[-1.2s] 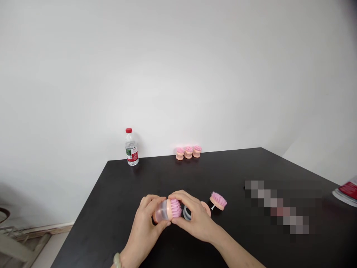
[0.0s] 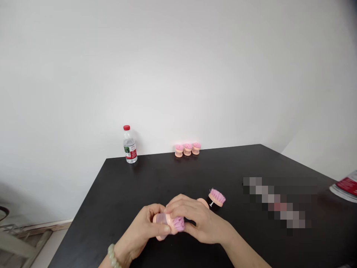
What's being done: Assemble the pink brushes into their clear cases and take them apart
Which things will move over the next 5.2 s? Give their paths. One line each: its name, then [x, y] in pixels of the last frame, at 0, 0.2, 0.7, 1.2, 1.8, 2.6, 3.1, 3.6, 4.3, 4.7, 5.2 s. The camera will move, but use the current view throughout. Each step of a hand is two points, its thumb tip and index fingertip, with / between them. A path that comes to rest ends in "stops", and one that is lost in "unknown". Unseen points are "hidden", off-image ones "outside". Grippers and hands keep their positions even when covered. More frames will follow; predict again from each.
pink brush with clear case and peach cap: [168, 223] [167, 215] [165, 211] [161, 204] [129, 183] [116, 184] [122, 184] [138, 190] [154, 200] stops
small white pin: hidden hidden hidden hidden [132, 215] [132, 215] [142, 212] [154, 209] [160, 210] stops
left hand: [174, 230]/[171, 220] [175, 232]/[166, 214] [172, 223]/[163, 207] [166, 213]/[158, 201] [129, 182]/[134, 182] [114, 181]/[119, 179] [119, 183]/[122, 180] [132, 186]/[136, 183] [150, 194]/[156, 193] [151, 195]/[157, 193] [152, 196]/[156, 192]
right hand: [177, 224]/[169, 222] [169, 224]/[170, 210] [169, 222]/[165, 195] [168, 220]/[166, 191] [171, 212]/[167, 194] [163, 213]/[159, 210] [136, 214]/[137, 223] [154, 211]/[156, 218] [165, 207]/[156, 211] [164, 205]/[156, 210] [167, 204]/[162, 212]

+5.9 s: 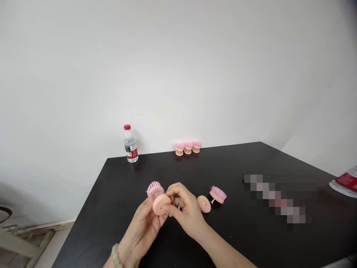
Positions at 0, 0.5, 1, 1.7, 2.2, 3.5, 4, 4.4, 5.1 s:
pink brush with clear case and peach cap: [158, 198] [155, 196] [164, 202] [164, 197] [171, 188] [166, 150] stops
clear plastic brush case: [182, 211] [182, 211] [182, 211] [182, 211] [182, 211] [182, 211] [184, 213] [167, 206] [163, 203]
pink bristle brush head: [218, 194] [218, 194] [218, 194] [218, 194] [218, 194] [218, 194] [218, 194] [218, 194] [222, 187]
left hand: [155, 192]/[161, 192] [157, 194]/[155, 189] [170, 211]/[161, 189] [165, 206]/[157, 193] [161, 203]/[152, 186] [157, 200]/[152, 186] [163, 204]/[161, 191] [172, 213]/[169, 196] [168, 210]/[158, 190]
right hand: [166, 205]/[167, 200] [168, 200]/[167, 190] [165, 206]/[163, 186] [169, 194]/[169, 184] [173, 184]/[175, 173] [167, 147]/[169, 143] [188, 227]/[173, 205] [166, 213]/[165, 193] [217, 192]/[215, 181]

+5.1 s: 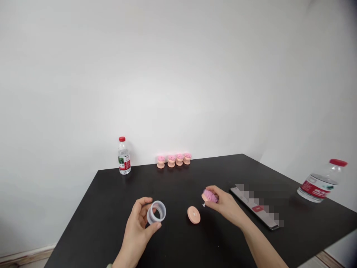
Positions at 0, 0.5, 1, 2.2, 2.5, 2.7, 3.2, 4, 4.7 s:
clear plastic brush case: [156, 213] [153, 212] [155, 215] [157, 221] [157, 218] [160, 221] [156, 217] [157, 222] [159, 210]
pink bristle brush head: [210, 197] [167, 204] [168, 209] [169, 221] [169, 216] [171, 216] [166, 212] [165, 217] [148, 210]
round peach cap: [194, 214] [194, 214] [194, 214] [194, 214] [194, 214] [194, 214] [194, 214] [194, 214] [179, 200]
left hand: [161, 221]/[152, 201] [158, 220]/[152, 207] [157, 223]/[157, 208] [166, 221]/[163, 219] [166, 222]/[162, 215] [166, 228]/[164, 215] [162, 223]/[157, 211] [158, 225]/[164, 211] [155, 212]/[152, 204]
right hand: [206, 202]/[204, 191] [164, 216]/[164, 191] [162, 225]/[165, 198] [165, 228]/[163, 220] [163, 230]/[164, 207] [165, 219]/[163, 201] [162, 222]/[162, 205] [163, 218]/[163, 215] [181, 212]/[177, 200]

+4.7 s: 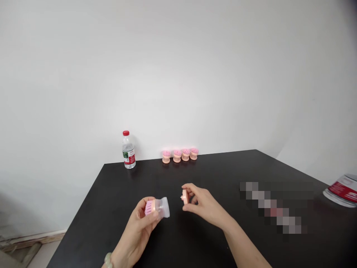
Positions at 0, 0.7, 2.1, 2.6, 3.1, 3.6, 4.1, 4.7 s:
clear plastic brush case: [162, 208] [162, 214] [163, 212] [163, 225] [162, 218] [151, 211] [150, 212] [154, 163]
pink bristle brush head: [151, 208] [152, 211] [153, 213] [156, 219] [156, 211] [151, 204] [151, 204] [154, 159]
round peach cap: [185, 197] [170, 211] [170, 210] [174, 228] [172, 224] [159, 220] [150, 218] hidden
left hand: [158, 209]/[156, 200] [160, 213]/[160, 209] [168, 221]/[158, 204] [160, 223]/[167, 215] [160, 221]/[164, 204] [154, 211]/[149, 190] [130, 203]/[124, 185] [130, 199]/[123, 187]
right hand: [186, 210]/[182, 197] [170, 232]/[167, 199] [170, 228]/[166, 200] [177, 262]/[171, 206] [170, 242]/[170, 212] [168, 226]/[161, 206] [152, 225]/[150, 191] [150, 161]/[152, 156]

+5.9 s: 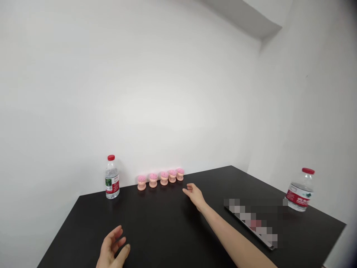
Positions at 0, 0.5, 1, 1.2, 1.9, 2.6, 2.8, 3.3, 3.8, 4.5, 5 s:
pink bristle brush head: [180, 172] [180, 171] [183, 180] [168, 205] [158, 243] [159, 243] [159, 246] [160, 246] [162, 251] [187, 215] [189, 215]
clear plastic brush case: [180, 176] [180, 176] [181, 184] [164, 213] [147, 253] [147, 255] [147, 255] [148, 254] [147, 259] [139, 248] [140, 247]
round peach cap: [180, 178] [179, 178] [180, 187] [161, 218] hidden hidden hidden hidden [139, 262] [137, 255] [147, 257]
right hand: [183, 188]/[183, 185] [179, 171]/[181, 169] [179, 182]/[185, 174] [165, 210]/[168, 192] [152, 258]/[151, 238] [153, 263]/[153, 227] [155, 267]/[151, 235] [152, 267]/[150, 233] [158, 266]/[152, 246] [186, 222]/[183, 211] [178, 220]/[175, 199]

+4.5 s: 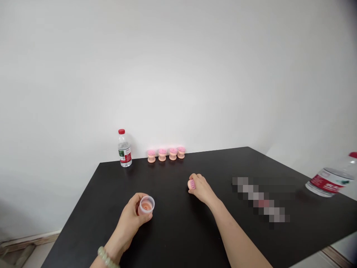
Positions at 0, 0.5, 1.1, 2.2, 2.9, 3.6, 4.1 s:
clear plastic brush case: [147, 205] [147, 203] [155, 206] [155, 205] [147, 201] [150, 203] [169, 188]
round peach cap: [145, 209] [153, 211] [162, 207] [162, 205] [177, 190] [179, 187] hidden
left hand: [153, 212]/[149, 201] [155, 205]/[151, 200] [161, 211]/[156, 199] [162, 207]/[157, 203] [150, 197]/[148, 198] [156, 205]/[148, 192] [165, 194]/[169, 182]
right hand: [191, 191]/[189, 182] [183, 189]/[182, 172] [158, 218]/[157, 199] [157, 222]/[158, 200] [178, 193]/[177, 189] [184, 187]/[177, 187] [184, 185]/[175, 177]

